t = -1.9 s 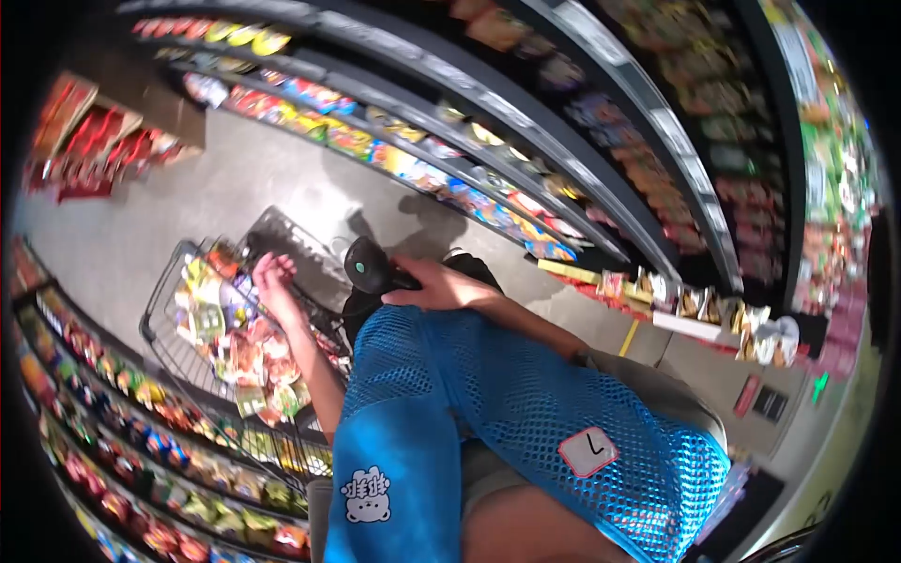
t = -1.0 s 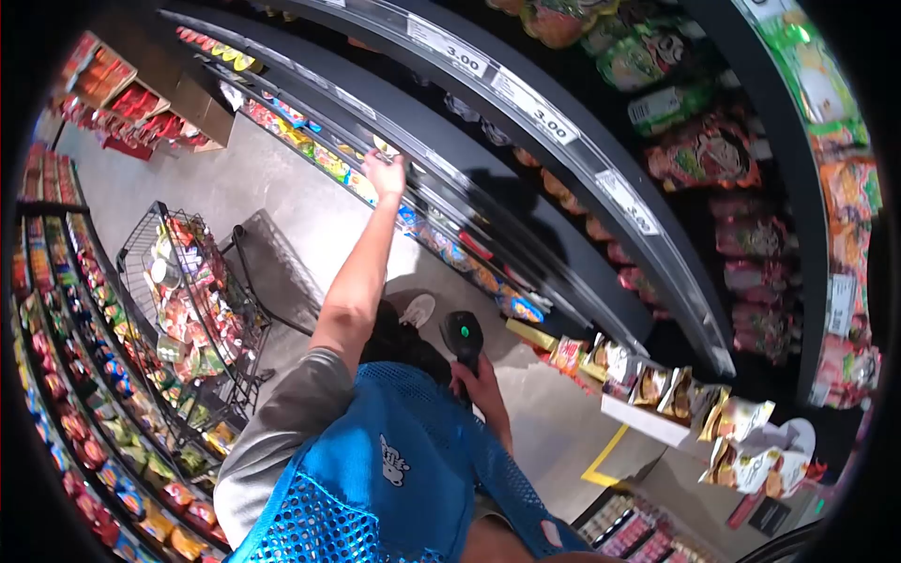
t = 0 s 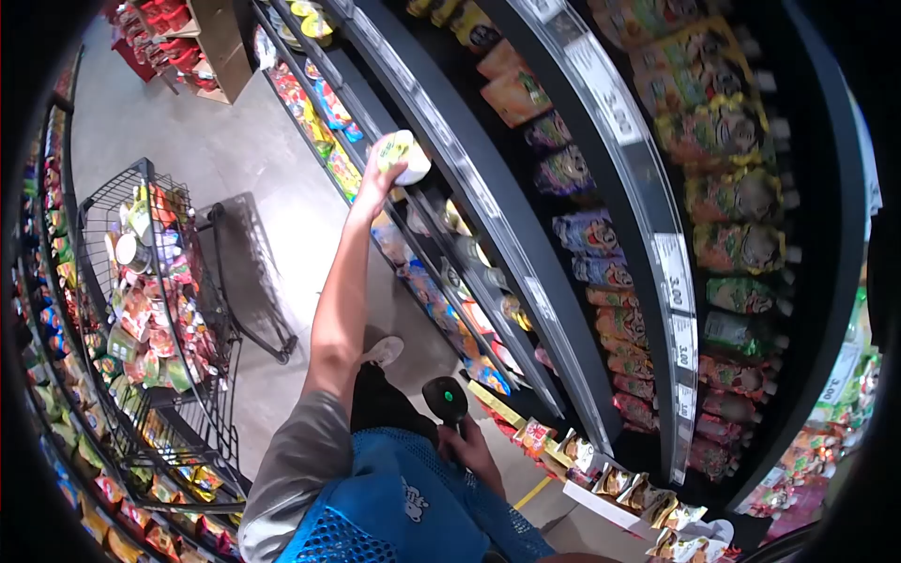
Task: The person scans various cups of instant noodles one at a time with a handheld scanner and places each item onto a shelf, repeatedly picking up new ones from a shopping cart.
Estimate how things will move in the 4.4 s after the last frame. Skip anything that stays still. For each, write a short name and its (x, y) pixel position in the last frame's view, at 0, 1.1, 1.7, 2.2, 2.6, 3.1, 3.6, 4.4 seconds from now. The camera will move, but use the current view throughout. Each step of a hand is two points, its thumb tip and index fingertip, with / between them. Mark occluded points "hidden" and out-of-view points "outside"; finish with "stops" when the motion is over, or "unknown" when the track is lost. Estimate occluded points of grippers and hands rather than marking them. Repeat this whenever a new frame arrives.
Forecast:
black handheld barcode scanner: (446, 401) (221, 269) (158, 235) (156, 205) (260, 230) (433, 318) (428, 309) (180, 261)
green and white cup: (403, 156) (210, 280) (149, 297) (106, 275) stops
green and white cup: (458, 217) (458, 217) (458, 217) (458, 217) (458, 217) (462, 224) (385, 189) (179, 272)
left hand: (406, 159)/(394, 134) (152, 302)/(185, 263) (110, 323)/(124, 299) (101, 239)/(105, 235) (302, 147)/(312, 139) (461, 215)/(461, 209) (384, 187)/(391, 185) (167, 272)/(181, 252)
right hand: (439, 428)/(442, 414) (248, 302)/(224, 270) (165, 257)/(171, 238) (144, 230)/(180, 204) (251, 267)/(273, 247) (429, 345)/(436, 331) (429, 339)/(430, 320) (187, 292)/(188, 265)

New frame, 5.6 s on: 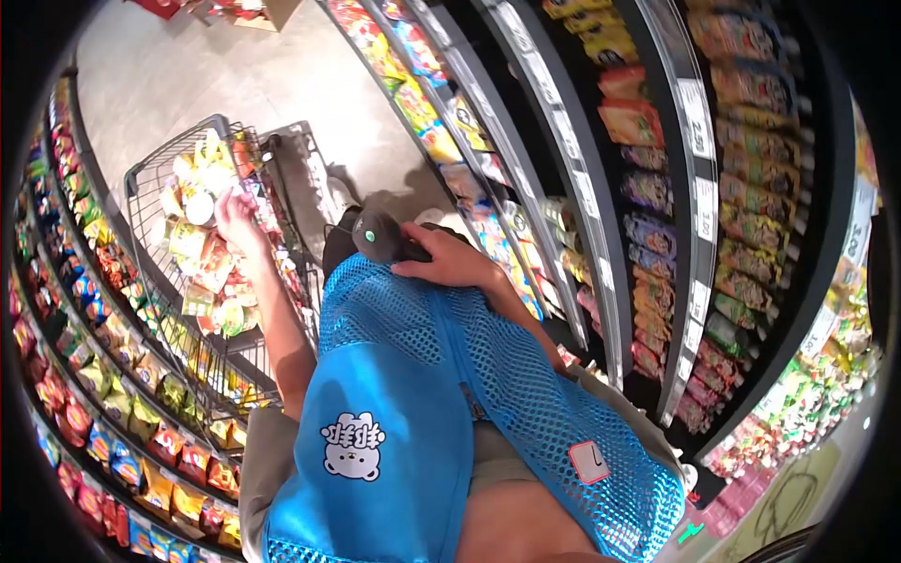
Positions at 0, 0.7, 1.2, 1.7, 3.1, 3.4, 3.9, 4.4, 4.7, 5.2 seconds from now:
black handheld barcode scanner: (379, 236) (559, 299) (515, 282) (359, 280) (286, 266) (328, 262) (507, 303) (544, 327) (533, 314) (404, 255)
green and white cup: hidden (545, 215) (477, 196) (312, 238) (234, 223) (219, 225) stops
green and white cup: hidden hidden hidden hidden hidden hidden hidden (563, 245) (561, 237) (333, 196)
left hand: (231, 196)/(231, 189) (575, 220)/(567, 198) (477, 214)/(480, 204) (319, 269)/(307, 241) (215, 260)/(232, 240) (235, 224)/(243, 216) (541, 235)/(541, 225) (572, 244)/(574, 231) (557, 236)/(560, 215) (313, 210)/(360, 202)
right hand: (397, 271)/(396, 234) (553, 318)/(550, 307) (516, 307)/(512, 299) (380, 307)/(377, 295) (298, 296)/(307, 269) (345, 294)/(349, 254) (505, 331)/(506, 308) (541, 346)/(542, 336) (531, 336)/(532, 322) (409, 291)/(412, 266)

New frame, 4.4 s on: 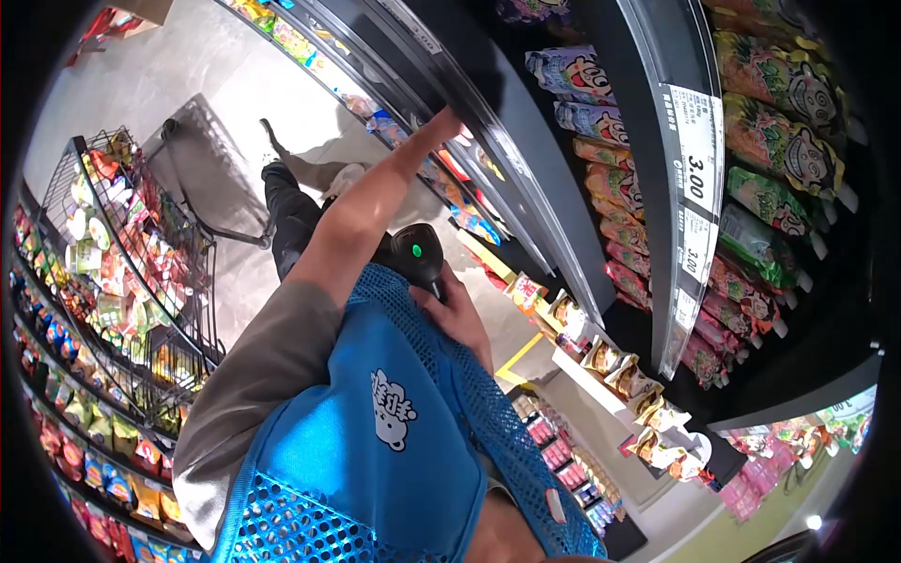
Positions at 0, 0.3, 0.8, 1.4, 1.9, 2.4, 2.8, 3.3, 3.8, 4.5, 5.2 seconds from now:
black handheld barcode scanner: (418, 256) (381, 239) (146, 207) (47, 260) (57, 297) (95, 323) (148, 276) (413, 291) (454, 303) (398, 300) (194, 348)
green and white cup: (466, 134) (436, 115) (120, 169) (69, 251) (88, 291) (124, 320) hidden hidden hidden hidden hidden
yellow cup with colourful lid: (492, 159) (492, 159) (492, 159) (492, 159) (492, 159) (492, 159) (492, 159) (492, 159) (504, 177) (365, 219) (164, 328)
left hand: (478, 129)/(481, 112) (426, 114)/(429, 86) (111, 192)/(138, 164) (71, 269)/(92, 236) (97, 314)/(86, 269) (137, 336)/(126, 297) (139, 246)/(151, 219) (477, 168)/(472, 144) (517, 190)/(523, 159) (368, 233)/(356, 197) (146, 347)/(151, 306)
right hand: (413, 289)/(421, 271) (377, 276)/(387, 251) (147, 252)/(164, 217) (53, 279)/(53, 258) (62, 303)/(60, 291) (104, 334)/(98, 318) (166, 314)/(163, 264) (412, 326)/(412, 293) (448, 329)/(448, 316) (408, 332)/(401, 310) (218, 375)/(199, 342)

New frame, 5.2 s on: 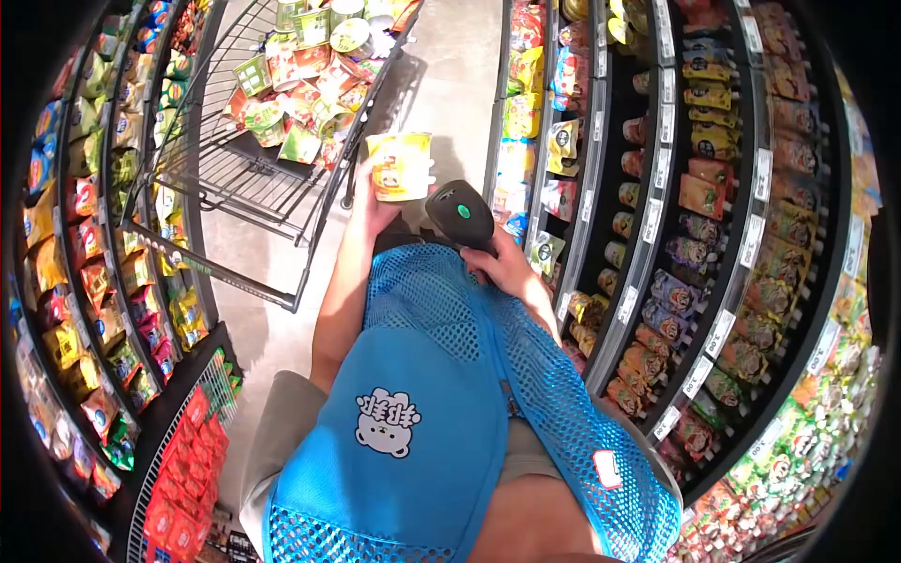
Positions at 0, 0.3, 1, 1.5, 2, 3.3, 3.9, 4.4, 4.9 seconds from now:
black handheld barcode scanner: (462, 217) (408, 180) (385, 167) (372, 174) (378, 172) (479, 394) (468, 392) (464, 339) (465, 297)
yellow cup with colourful lid: (401, 166) (362, 128) (342, 128) (338, 138) (316, 125) hidden hidden hidden (305, 159)
yellow cup with colourful lid: (584, 308) (584, 308) (584, 308) (584, 308) (584, 308) (587, 313) (561, 316) (462, 272) (430, 229)
left hand: (374, 149)/(413, 142) (313, 122)/(382, 111) (325, 125)/(363, 107) (319, 136)/(353, 117) (288, 120)/(316, 102) (580, 328)/(582, 299) (558, 321)/(571, 303) (441, 259)/(462, 275) (408, 225)/(442, 234)
right hand: (463, 252)/(461, 218) (412, 222)/(408, 181) (392, 210)/(383, 164) (382, 214)/(373, 175) (383, 209)/(383, 176) (472, 408)/(474, 397) (460, 408)/(461, 397) (455, 362)/(464, 338) (457, 334)/(460, 296)

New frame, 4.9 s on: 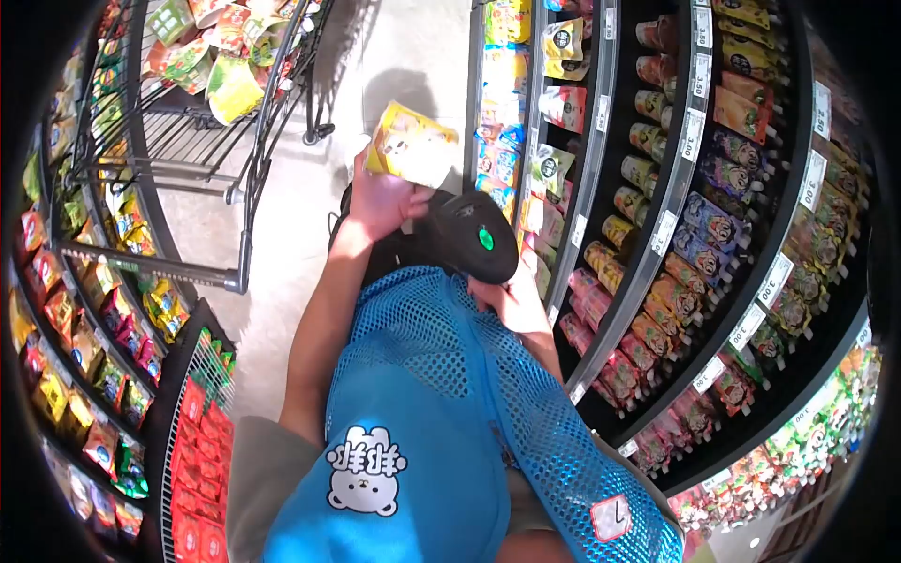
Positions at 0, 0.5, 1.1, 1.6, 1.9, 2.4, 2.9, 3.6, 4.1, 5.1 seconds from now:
black handheld barcode scanner: (474, 236) (474, 241) (460, 295) (485, 418) (460, 407) (471, 414) (382, 400) (358, 360) (478, 380) (535, 394)
yellow cup with colourful lid: (412, 145) (425, 137) (435, 217) (497, 423) (499, 433) (496, 438) (317, 359) (172, 95) hidden hidden
pink and white cup: (586, 289) (586, 289) (586, 289) (586, 289) (586, 289) (586, 289) (586, 289) (586, 289) (586, 289) (586, 321)
left hand: (380, 143)/(430, 150) (405, 146)/(429, 129) (386, 188)/(405, 150) (432, 364)/(471, 298) (424, 396)/(492, 361) (429, 388)/(490, 416) (307, 333)/(226, 265) (163, 79)/(186, 73) (530, 274)/(534, 266) (582, 334)/(592, 314)
right hand: (469, 291)/(468, 237) (472, 291)/(484, 242) (448, 345)/(463, 291) (473, 447)/(476, 412) (453, 434)/(452, 403) (461, 439)/(463, 406) (381, 437)/(376, 391) (347, 400)/(356, 366) (462, 410)/(459, 387) (524, 408)/(521, 398)

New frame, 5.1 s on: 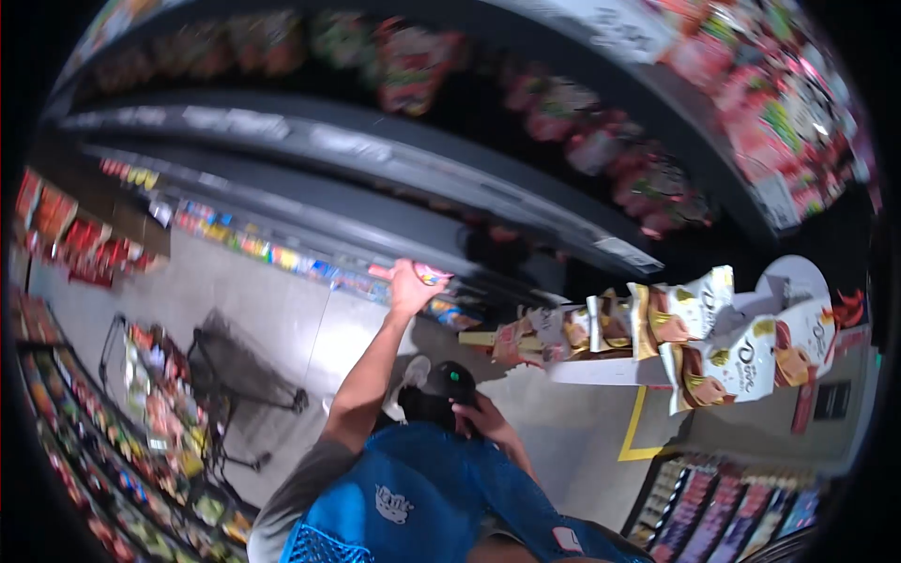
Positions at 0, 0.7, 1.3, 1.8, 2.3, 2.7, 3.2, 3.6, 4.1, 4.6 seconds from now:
black handheld barcode scanner: (453, 384) (236, 452) (167, 416) (128, 345) (105, 342) (96, 371) (102, 386) (98, 367) (148, 294) (213, 268)
pink and white cup: (425, 276) (214, 438) (168, 411) (139, 370) (121, 368) (122, 386) (154, 415) (155, 443) (161, 436) (161, 436)
left hand: (442, 283)/(421, 264) (190, 448)/(205, 426) (154, 416)/(156, 408) (119, 376)/(127, 362) (102, 380)/(107, 366) (107, 400)/(114, 401) (138, 428)/(157, 438) (143, 426)/(150, 431) (149, 284)/(151, 281) (256, 288)/(260, 276)
right hand: (453, 408)/(450, 402) (253, 474)/(249, 463) (175, 427)/(171, 415) (133, 347)/(133, 348) (108, 340)/(109, 345) (97, 365)/(99, 372) (100, 378)/(103, 385) (94, 363)/(103, 357) (147, 304)/(157, 288) (211, 293)/(214, 288)

